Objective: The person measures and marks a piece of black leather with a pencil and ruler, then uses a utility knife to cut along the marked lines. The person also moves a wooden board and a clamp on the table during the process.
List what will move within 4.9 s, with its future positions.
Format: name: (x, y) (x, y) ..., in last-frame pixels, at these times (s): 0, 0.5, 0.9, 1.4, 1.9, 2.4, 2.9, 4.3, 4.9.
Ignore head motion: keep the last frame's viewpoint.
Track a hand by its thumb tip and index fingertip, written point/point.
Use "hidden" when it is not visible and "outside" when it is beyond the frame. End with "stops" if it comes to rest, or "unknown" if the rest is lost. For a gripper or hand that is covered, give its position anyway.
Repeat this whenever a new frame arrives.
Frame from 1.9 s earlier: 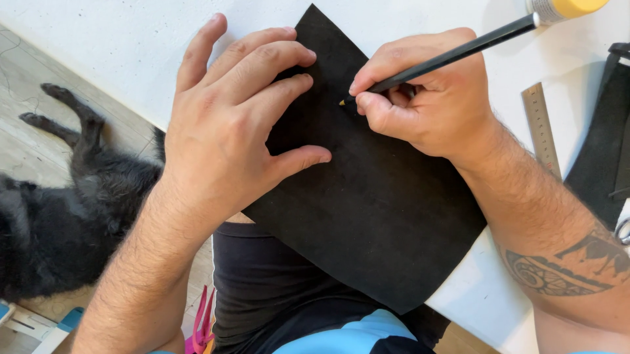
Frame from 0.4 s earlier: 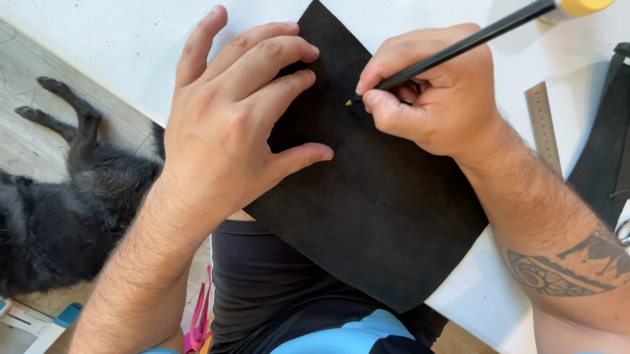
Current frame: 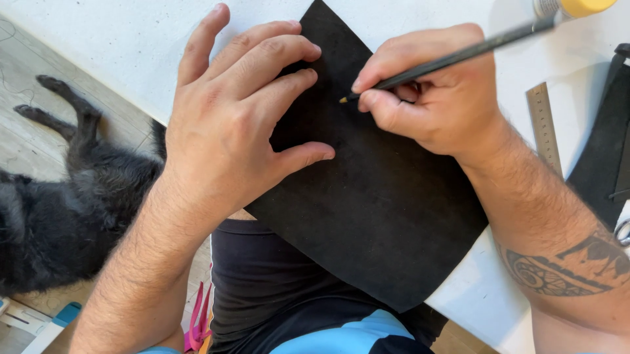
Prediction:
black pencil: (448, 59) (450, 54) (447, 63) (446, 65) (445, 66) (451, 54) (629, 57) (565, 259) (565, 259)
left hand: (339, 148)/(307, 78) (340, 149)/(307, 78) (337, 149)/(308, 79) (340, 148)/(309, 79) (339, 148)/(309, 79) (342, 149)/(310, 79) (345, 144)/(310, 76) outside unknown
right hand: (363, 84)/(359, 88) (364, 80)/(358, 87) (356, 89)/(355, 92) (360, 88)/(356, 93) (354, 90)/(354, 93) (367, 82)/(360, 88) outside (521, 329)/(534, 321) (535, 329)/(539, 324)

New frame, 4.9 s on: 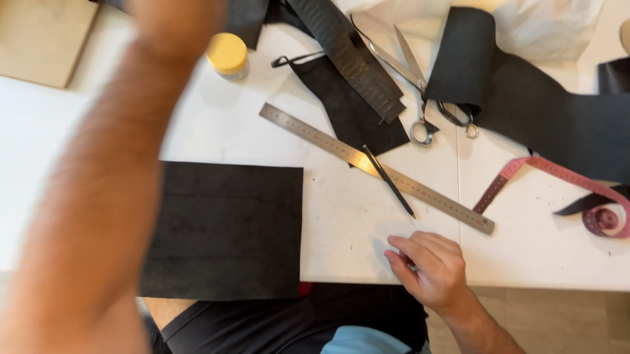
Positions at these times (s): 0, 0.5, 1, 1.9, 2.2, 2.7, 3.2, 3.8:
blue clamp press on wooden base: hidden outside outside outside outside outside (2, 2) (261, 64)
clear plastic bag: (161, 31) outside stops

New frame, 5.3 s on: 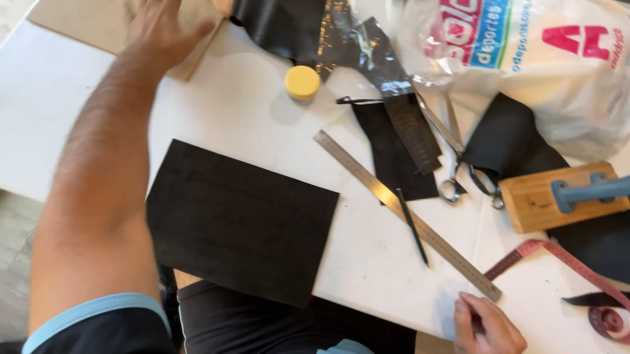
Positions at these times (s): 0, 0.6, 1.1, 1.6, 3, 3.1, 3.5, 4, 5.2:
rectangular black leather piece: (241, 222) (241, 222) (241, 224) (254, 230) (95, 46) (95, 46) (95, 46) (112, 54) (60, 23)
flat wooden board: hidden (64, 76) (100, 69) (89, 34) (62, 17) (62, 17) (62, 17) (98, 42) (114, 70)
right hand: (464, 298)/(463, 295) (361, 279)/(365, 261) (333, 272)/(323, 230) (353, 249)/(355, 230) (225, 230)/(250, 187) (225, 234)/(252, 191) (208, 189)/(236, 178) (132, 107)/(192, 115) (60, 75)/(106, 107)

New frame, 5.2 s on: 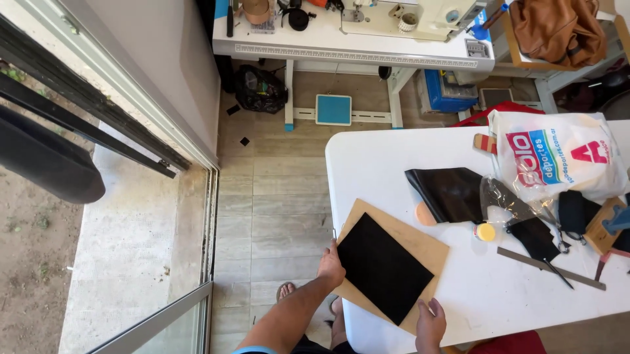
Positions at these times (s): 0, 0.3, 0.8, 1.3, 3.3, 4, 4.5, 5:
rectangular black leather piece: (383, 267) (384, 271) (393, 258) stops
flat wooden board: (386, 267) (386, 268) (388, 260) (401, 252) stops
white printed shopping bag: (556, 157) (556, 157) (556, 157) (556, 157) (624, 141) (573, 160) (539, 169) (539, 169)
left hand: (337, 268)/(331, 238) (345, 266)/(336, 246) (336, 267)/(331, 246) (342, 278)/(334, 273) (407, 297)/(400, 282) (405, 307)/(399, 291) (381, 317)/(375, 301) (292, 344)/(290, 330)
right hand: (421, 299)/(432, 299) (411, 331)/(422, 323) outside (456, 306)/(456, 300) outside (586, 205)/(594, 201) (457, 284)/(452, 273) (349, 275)/(348, 259)

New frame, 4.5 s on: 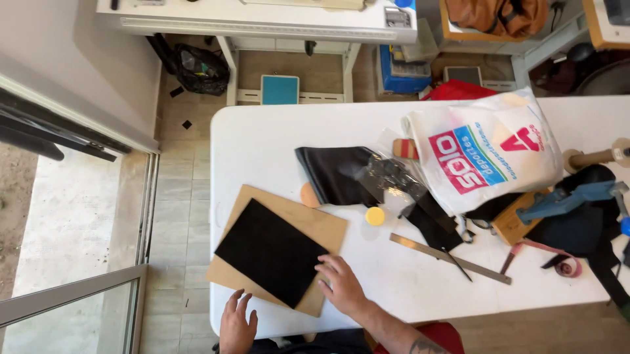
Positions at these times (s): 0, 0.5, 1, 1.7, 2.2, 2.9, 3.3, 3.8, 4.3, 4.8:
left hand: (252, 310)/(250, 294) (151, 333)/(152, 318) outside/(115, 343) (102, 181)/(107, 172) (165, 137)/(176, 136) (202, 182)/(211, 178) (163, 26)/(168, 19) outside outside outside
right hand: (320, 280)/(316, 268) (216, 265)/(217, 249) (208, 239)/(214, 215) (181, 176)/(194, 175) (208, 160)/(219, 160) (199, 274)/(206, 273) (232, 196)/(239, 196) (190, 141)/(199, 145) (189, 133)/(198, 138) (187, 124)/(195, 129)

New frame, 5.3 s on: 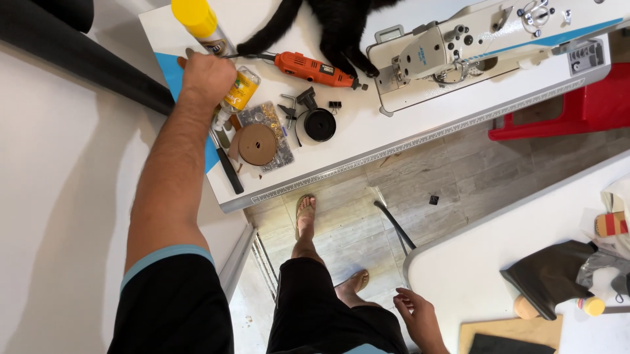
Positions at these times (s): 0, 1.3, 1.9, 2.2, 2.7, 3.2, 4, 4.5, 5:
rectangular black leather piece: (512, 345) (512, 345) (512, 345) (512, 345) (512, 345) (512, 345) (512, 345) outside (512, 353)
flat wooden board: (512, 334) (512, 334) (512, 334) (512, 334) (512, 334) (512, 334) (512, 334) (502, 351) (512, 344)
left hand: (213, 79)/(217, 78) outside outside outside outside outside outside outside outside
right hand: (395, 299)/(395, 292) outside outside outside outside outside outside outside outside

